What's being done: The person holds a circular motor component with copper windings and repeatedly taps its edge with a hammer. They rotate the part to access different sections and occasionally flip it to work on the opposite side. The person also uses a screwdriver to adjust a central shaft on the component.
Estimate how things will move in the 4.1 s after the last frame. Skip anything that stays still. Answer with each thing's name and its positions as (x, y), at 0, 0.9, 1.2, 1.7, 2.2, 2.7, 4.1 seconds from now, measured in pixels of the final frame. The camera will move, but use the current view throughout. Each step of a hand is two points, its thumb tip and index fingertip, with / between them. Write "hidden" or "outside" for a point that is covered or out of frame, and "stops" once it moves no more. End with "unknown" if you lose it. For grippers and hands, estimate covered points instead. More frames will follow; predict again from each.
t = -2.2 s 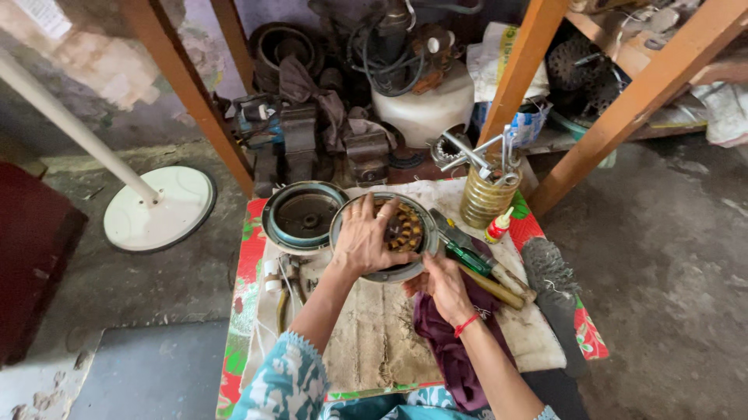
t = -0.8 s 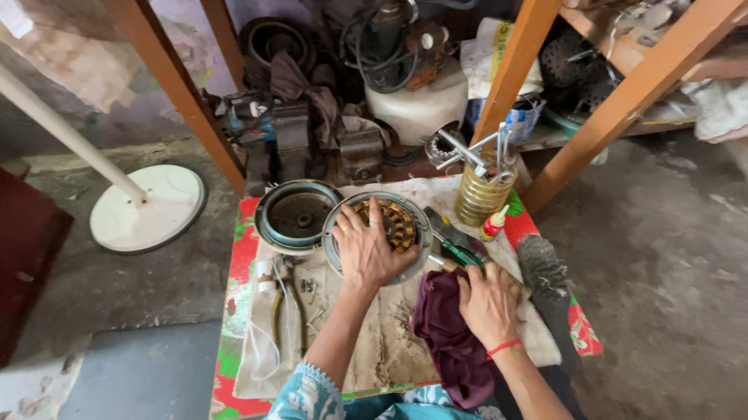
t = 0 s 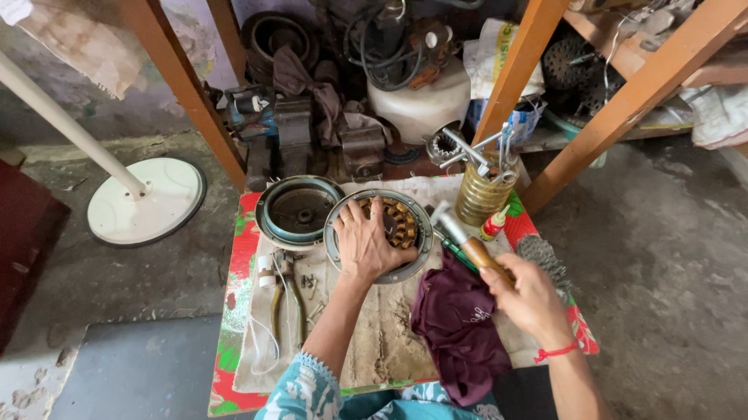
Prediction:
round motor housing with copper windings: (379, 236) (377, 235) (372, 232) (367, 232) (367, 230) (363, 230) (374, 241)
hammer with wooden handle: (475, 250) (472, 252) (482, 250) (461, 254) (495, 230) (483, 239) (474, 246)
left hand: (412, 255)/(372, 195) (407, 254)/(367, 184) (405, 252)/(362, 182) (399, 247)/(354, 186) (400, 249)/(352, 186) (398, 250)/(353, 187) (401, 263)/(374, 196)
right hand: (483, 271)/(488, 276) (482, 270)/(489, 257) (499, 275)/(506, 260) (473, 278)/(483, 259) (504, 270)/(517, 246) (491, 273)/(504, 251) (483, 274)/(489, 260)

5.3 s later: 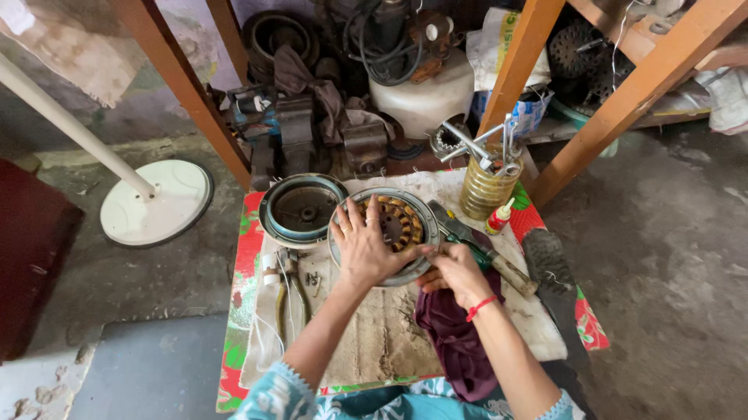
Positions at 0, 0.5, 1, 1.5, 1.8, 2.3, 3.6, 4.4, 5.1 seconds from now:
hammer with wooden handle: hidden hidden (448, 262) (480, 242) (466, 251) (475, 245) (550, 253) (447, 256) (495, 229)
left hand: (427, 252)/(370, 192) (427, 247)/(380, 195) (417, 252)/(375, 191) (407, 253)/(371, 191) (406, 258)/(369, 183) (409, 261)/(370, 170) (410, 260)/(360, 176) (407, 259)/(358, 176) (408, 267)/(368, 179)
right hand: (431, 251)/(423, 254) (422, 276)/(433, 268) (454, 276)/(461, 261) (475, 269)/(484, 251) (469, 275)/(478, 251) (483, 271)/(492, 241) (498, 277)/(506, 255) (449, 277)/(454, 256) (490, 265)/(507, 240)

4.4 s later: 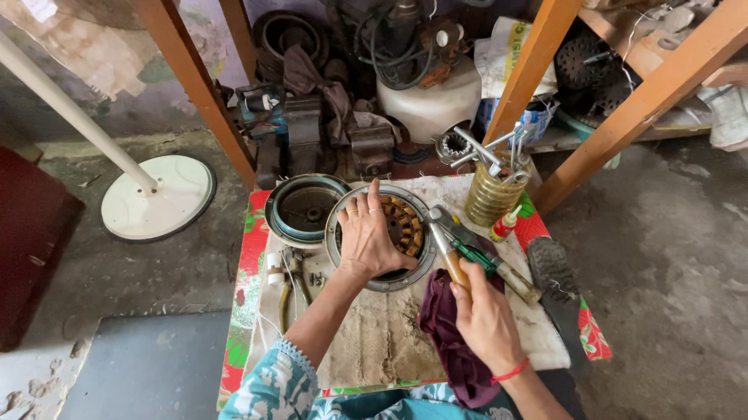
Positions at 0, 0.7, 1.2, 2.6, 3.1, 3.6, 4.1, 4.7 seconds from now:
round motor housing with copper windings: (380, 237) (384, 235) (381, 231) (387, 252) stops
hammer with wooden handle: (452, 260) (503, 235) (472, 244) (480, 269) stops
left hand: (413, 262)/(367, 177) (414, 270)/(377, 180) (411, 263)/(371, 183) (423, 271)/(362, 230) (422, 274)/(363, 229) (424, 280)/(367, 230) (399, 299)/(393, 218) (435, 294)/(362, 233)
right hand: (456, 281)/(461, 261) (499, 271)/(518, 247) (474, 281)/(482, 258) (423, 237)/(419, 236) (419, 241)/(420, 236) (423, 245)/(420, 236) (455, 228)/(428, 223) (455, 231)/(444, 223)

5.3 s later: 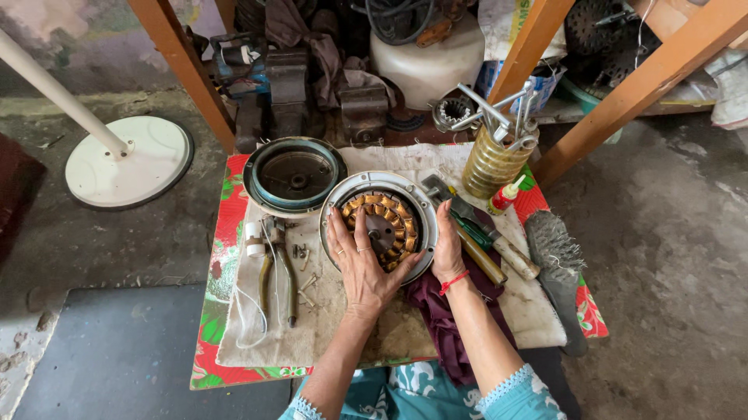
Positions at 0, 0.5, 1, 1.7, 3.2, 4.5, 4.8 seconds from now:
round motor housing with copper windings: (378, 229) (379, 229) (379, 232) (378, 231) (375, 220) (369, 212) (373, 211)
hammer with wooden handle: (472, 246) (472, 246) (472, 246) (453, 231) (476, 231) (451, 238) (453, 238)
left hand: (418, 255)/(355, 208) (419, 250)/(357, 208) (416, 257)/(361, 206) (417, 266)/(365, 182) (391, 261)/(389, 181) (415, 240)/(392, 169) (422, 233)/(385, 155)
right hand: (451, 205)/(433, 195) (449, 206)/(433, 196) (447, 209)/(431, 208) (458, 251)/(469, 235) (478, 255)/(492, 221) (451, 263)/(459, 236) (454, 265)/(463, 240)

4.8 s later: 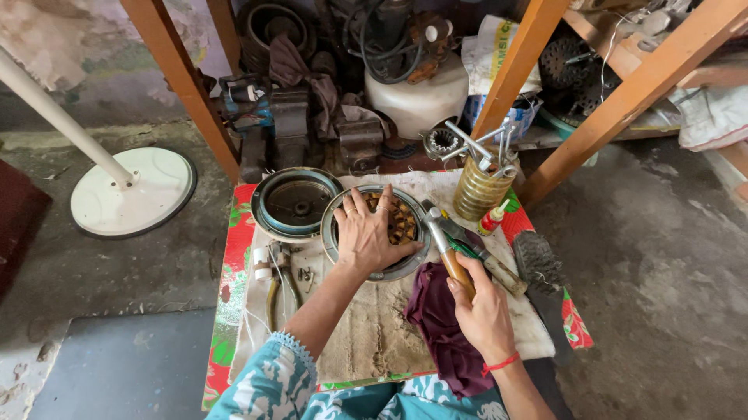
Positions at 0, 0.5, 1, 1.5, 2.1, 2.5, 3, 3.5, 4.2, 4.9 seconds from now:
round motor housing with copper windings: (375, 232) (374, 234) (374, 234) (368, 237) (360, 227) (358, 220) (362, 225) (364, 226) (377, 229) (374, 226)
hammer with wooden handle: (449, 255) (449, 256) (448, 254) (460, 245) (494, 232) (512, 224) (473, 252) (444, 275) (534, 245) (487, 265)
left hand: (421, 251)/(385, 181) (417, 248)/(384, 194) (409, 255)/(378, 190) (405, 256)/(365, 183) (398, 245)/(346, 168) (395, 241)/(343, 162) (402, 250)/(358, 168) (404, 252)/(363, 173) (413, 256)/(374, 176) (409, 251)/(380, 175)
right hand: (452, 280)/(458, 256) (451, 280)/(457, 257) (450, 280)/(456, 256) (465, 267)/(472, 239) (472, 261)/(485, 233) (488, 261)/(516, 235) (455, 277)/(470, 249) (454, 291)/(464, 264) (510, 284)/(526, 260) (485, 290)/(498, 266)

